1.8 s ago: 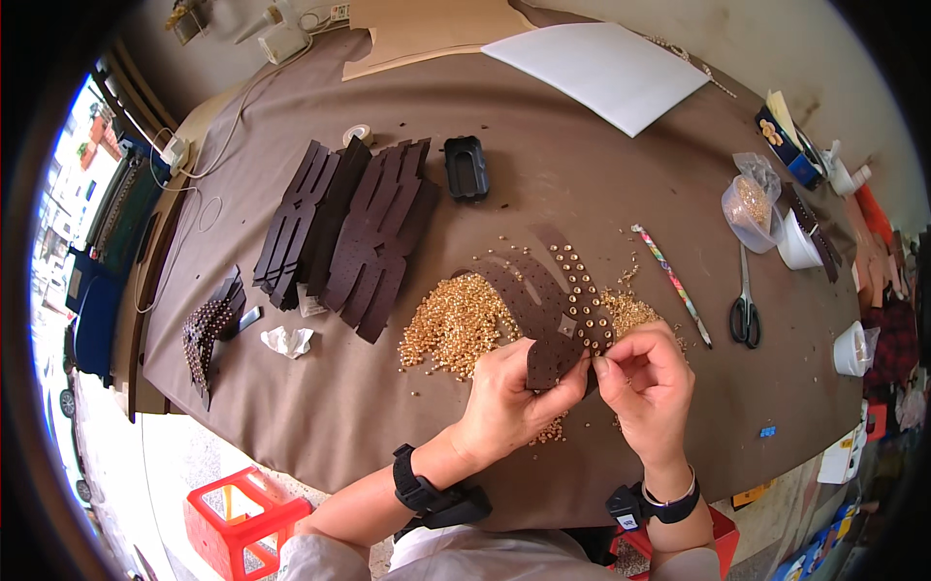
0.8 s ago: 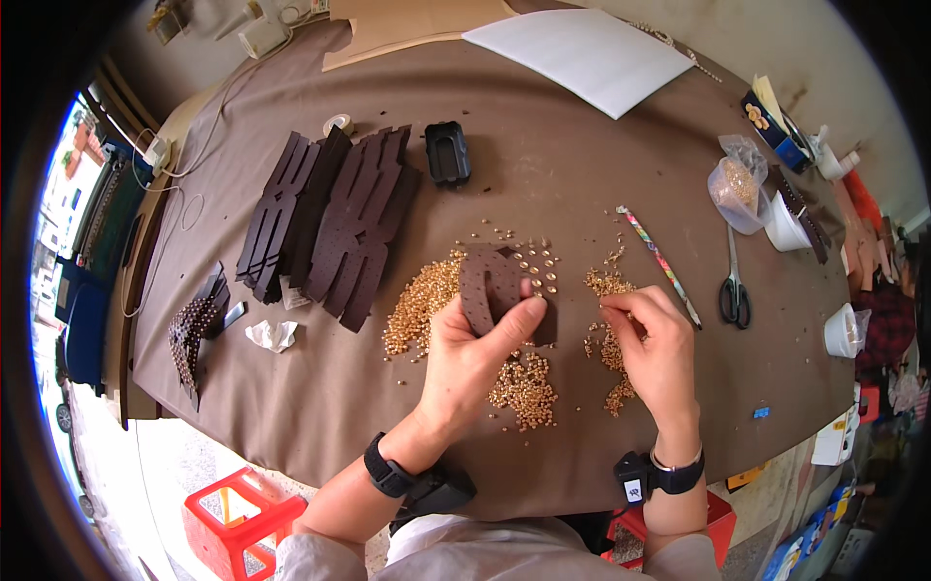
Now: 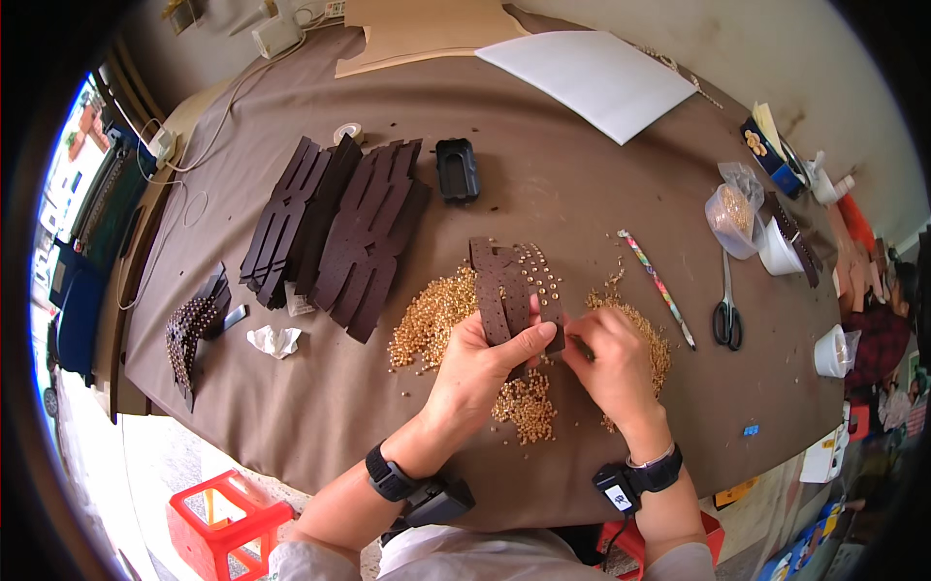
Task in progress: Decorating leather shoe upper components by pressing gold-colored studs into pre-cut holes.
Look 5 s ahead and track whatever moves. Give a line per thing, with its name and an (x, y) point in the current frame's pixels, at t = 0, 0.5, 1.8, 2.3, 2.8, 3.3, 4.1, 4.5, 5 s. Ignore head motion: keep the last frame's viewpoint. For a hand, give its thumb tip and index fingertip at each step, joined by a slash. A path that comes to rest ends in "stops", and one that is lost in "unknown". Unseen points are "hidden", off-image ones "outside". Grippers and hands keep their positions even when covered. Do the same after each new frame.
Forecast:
brown leather shoe upper with gold studs: (514, 290) (528, 306) (547, 313) (512, 296) (527, 299) (535, 307) (534, 312) stops
left hand: (547, 328)/(541, 311) (563, 346)/(562, 332) (567, 365)/(564, 350) (546, 327)/(539, 313) (556, 340)/(552, 327) (564, 348)/(565, 336) stops
right hand: (577, 339)/(571, 330) (583, 346)/(589, 331) (588, 351)/(599, 349) (598, 341)/(600, 335) (579, 349)/(585, 338) (574, 348)/(585, 339) (583, 351)/(586, 340) stops

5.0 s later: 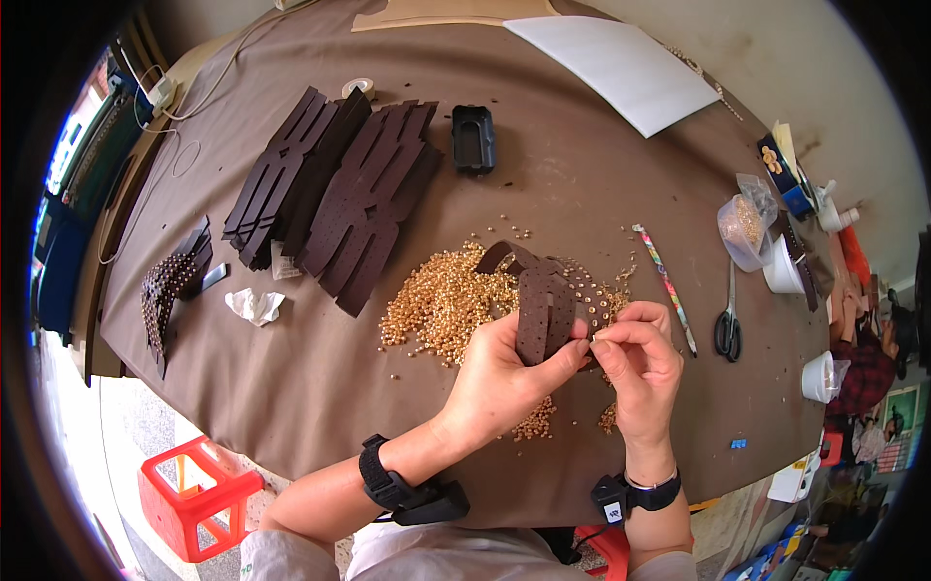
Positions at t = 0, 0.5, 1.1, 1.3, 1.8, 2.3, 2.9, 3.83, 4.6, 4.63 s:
brown leather shoe upper with gold studs: (550, 304) (555, 307) (560, 310) (559, 309) (553, 310) (560, 315) (527, 283) (545, 287) (552, 300) (552, 300)
left hand: (582, 347)/(580, 333) (580, 355)/(577, 337) (577, 356)/(574, 338) (575, 357)/(567, 340) (577, 355)/(571, 344) (574, 356)/(570, 337) (560, 311)/(553, 296) (575, 338)/(569, 327) (580, 349)/(575, 336) (580, 350)/(575, 337)
right hand: (594, 345)/(603, 335) (599, 347)/(627, 322) (599, 342)/(626, 317) (597, 346)/(623, 305) (595, 345)/(627, 315) (593, 344)/(623, 312) (603, 353)/(604, 347) (599, 338)/(610, 331) (603, 342)/(619, 326) (605, 342)/(621, 327)

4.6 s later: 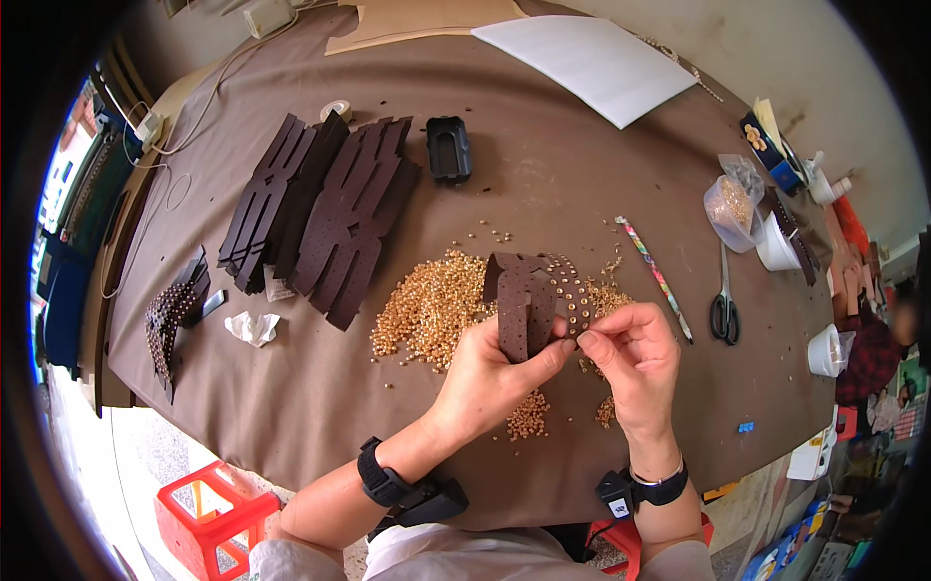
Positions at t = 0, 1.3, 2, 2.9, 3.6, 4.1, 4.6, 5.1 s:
left hand: (566, 346)/(560, 334) (563, 340)/(564, 332) (564, 352)/(559, 339) (555, 328)/(551, 316) (565, 342)/(564, 332) (568, 350)/(569, 335) (570, 355)/(564, 340) (570, 362)/(564, 346)
right hand: (590, 336)/(605, 320) (586, 337)/(595, 332) (588, 336)/(593, 331) (600, 333)/(610, 325) (582, 350)/(595, 334) (575, 352)/(590, 336) (579, 345)/(611, 309) (580, 349)/(617, 311)

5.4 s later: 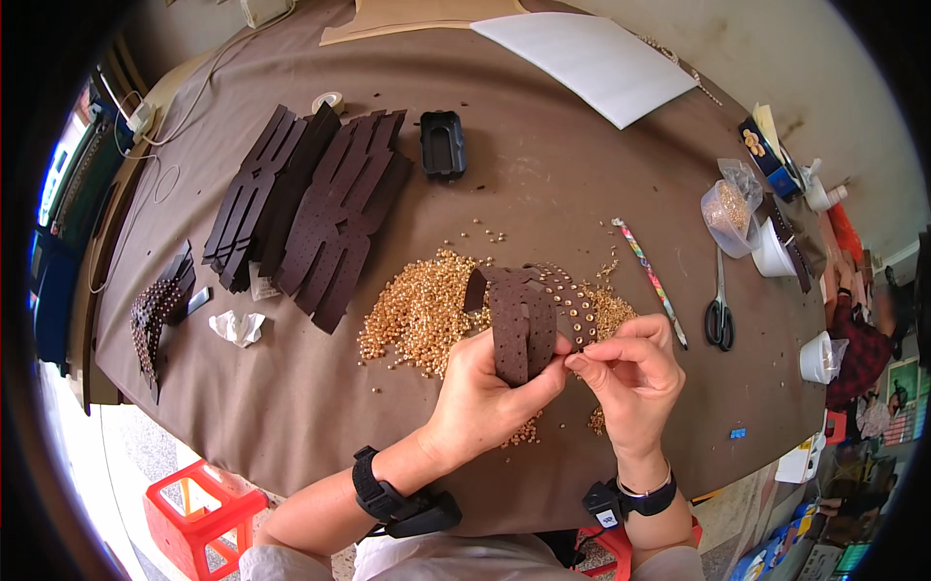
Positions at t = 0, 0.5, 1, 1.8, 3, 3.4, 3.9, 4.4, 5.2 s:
brown leather shoe upper with gold studs: (531, 315) (535, 315) (545, 306) (554, 321) (545, 388) (542, 379) (544, 377) stops
left hand: (563, 366)/(559, 349) (566, 368)/(563, 351) (563, 376)/(560, 350) (519, 329)/(544, 270) (561, 368)/(574, 351) (559, 358)/(568, 339) unknown
right hand: (567, 363)/(590, 351) (573, 359)/(594, 350) (580, 352)/(591, 347) (612, 366)/(616, 347) (600, 348)/(602, 343) (612, 324)/(614, 314) (610, 333)/(604, 318) (616, 337)/(607, 323) (588, 345)/(592, 334)

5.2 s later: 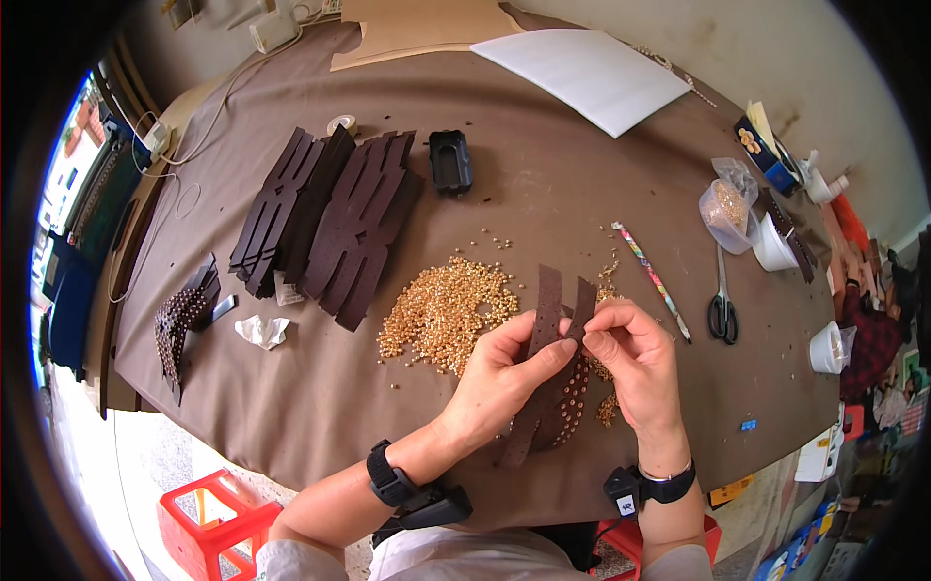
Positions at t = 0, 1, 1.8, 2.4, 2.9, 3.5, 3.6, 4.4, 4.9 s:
left hand: (570, 342)/(576, 326) (557, 333)/(558, 318) (571, 344)/(573, 328) stops

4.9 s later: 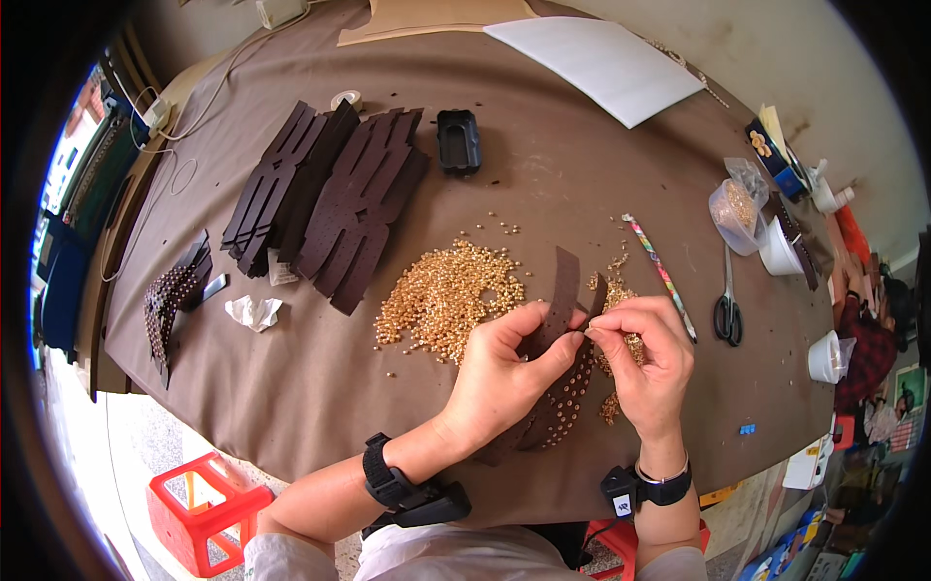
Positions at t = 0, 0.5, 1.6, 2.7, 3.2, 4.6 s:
brown leather shoe upper with gold studs: (560, 360) (567, 357) (549, 327) (515, 335) (517, 337) (550, 343)
left hand: (575, 341)/(576, 324) (575, 349)/(577, 321) (545, 305)/(553, 290) (506, 290)/(515, 279) (511, 286)/(527, 282) (566, 320)/(574, 301)
right hand: (597, 328)/(605, 319) (596, 328)/(618, 316) (599, 338)/(602, 332) (637, 291)/(638, 281) (738, 486)/(739, 479) (612, 323)/(614, 310)

